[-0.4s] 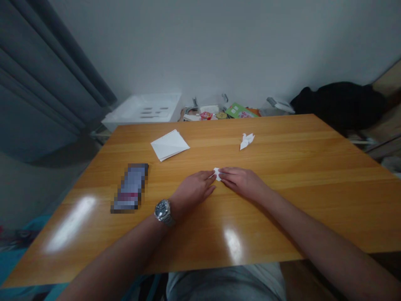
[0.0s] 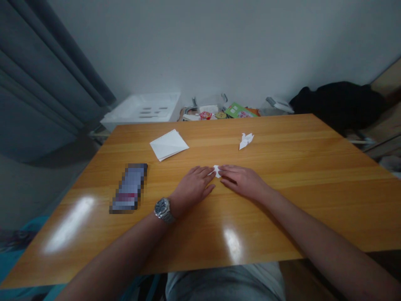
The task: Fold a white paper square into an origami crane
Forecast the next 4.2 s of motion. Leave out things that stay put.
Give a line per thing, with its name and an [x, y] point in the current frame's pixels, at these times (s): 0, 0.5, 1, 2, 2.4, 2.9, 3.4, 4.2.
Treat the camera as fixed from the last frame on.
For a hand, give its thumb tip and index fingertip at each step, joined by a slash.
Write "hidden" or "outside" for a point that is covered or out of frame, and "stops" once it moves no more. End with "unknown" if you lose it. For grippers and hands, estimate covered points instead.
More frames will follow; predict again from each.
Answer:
left hand: [214, 186]/[217, 174] [214, 186]/[218, 175] [211, 187]/[215, 176] [215, 180]/[218, 174] [215, 181]/[216, 177] [215, 180]/[216, 178] [215, 176]/[214, 176] [217, 184]/[220, 177]
right hand: [223, 180]/[218, 174] [223, 183]/[217, 173] [225, 181]/[217, 174] [229, 180]/[220, 175] [228, 181]/[220, 180] [225, 181]/[221, 180] [225, 177]/[222, 177] [227, 172]/[223, 169]

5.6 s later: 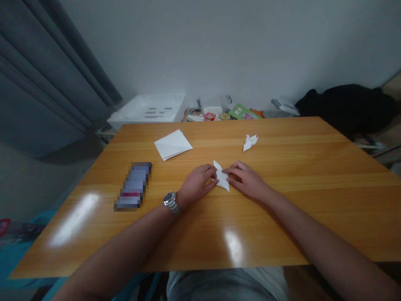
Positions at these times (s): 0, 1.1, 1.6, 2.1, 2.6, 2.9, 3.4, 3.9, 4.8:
left hand: [219, 181]/[218, 180] [220, 183]/[225, 179] [219, 185]/[227, 180] [223, 188]/[227, 181] [220, 185]/[222, 179] [216, 182]/[220, 178] [218, 181]/[220, 177] [217, 175]/[216, 177] [215, 170]/[217, 167]
right hand: [228, 179]/[222, 173] [230, 180]/[226, 182] [230, 188]/[226, 184] [229, 182]/[228, 186] [228, 180]/[227, 183] [226, 189]/[222, 179] [225, 179]/[223, 181] [225, 174]/[226, 178] [225, 172]/[223, 169]

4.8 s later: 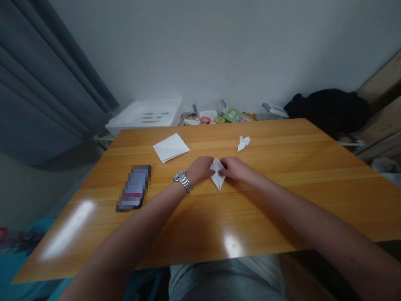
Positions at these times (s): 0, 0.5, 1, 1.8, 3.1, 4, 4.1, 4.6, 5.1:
left hand: [212, 171]/[214, 168] [212, 165]/[214, 160] [211, 167]/[215, 161] [215, 173]/[212, 172] [217, 174]/[218, 169] [217, 173]/[217, 169] [219, 173]/[219, 168] [219, 173]/[219, 171] [219, 174]/[219, 174]

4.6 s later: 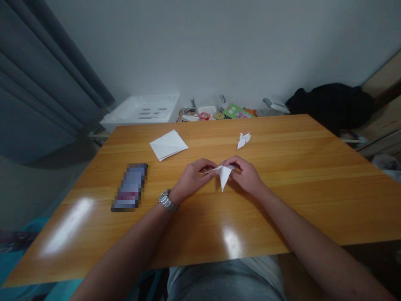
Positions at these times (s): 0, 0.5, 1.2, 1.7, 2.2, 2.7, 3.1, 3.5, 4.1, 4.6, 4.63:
right hand: [226, 171]/[225, 167] [224, 173]/[222, 170] [221, 172]/[221, 174] [221, 171]/[219, 172] [220, 171]/[218, 172] [221, 171]/[218, 170] [224, 170]/[221, 168] stops

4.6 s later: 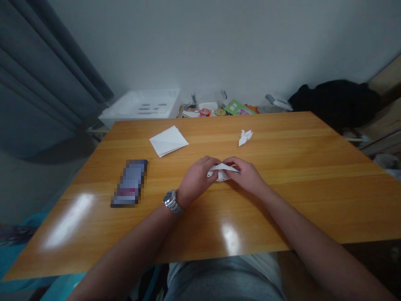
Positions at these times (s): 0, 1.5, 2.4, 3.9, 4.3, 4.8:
left hand: [218, 172]/[222, 166] [218, 166]/[218, 168] [218, 163]/[218, 164] [219, 165]/[220, 165] [215, 166]/[218, 163] [220, 166]/[219, 167]
right hand: [225, 172]/[222, 166] [225, 166]/[222, 168] [225, 164]/[223, 164] [224, 167]/[223, 166] stops

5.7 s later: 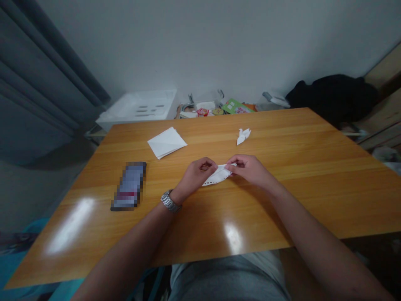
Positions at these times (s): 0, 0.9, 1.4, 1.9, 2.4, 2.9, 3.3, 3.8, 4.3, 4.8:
left hand: [218, 166]/[216, 169] [219, 169]/[216, 166] [221, 169]/[220, 166] [219, 171]/[220, 171] [220, 172]/[220, 172] [222, 174]/[221, 172] [221, 172]/[220, 172] [220, 170]/[219, 170] [216, 171]/[218, 171] [215, 166]/[213, 165]

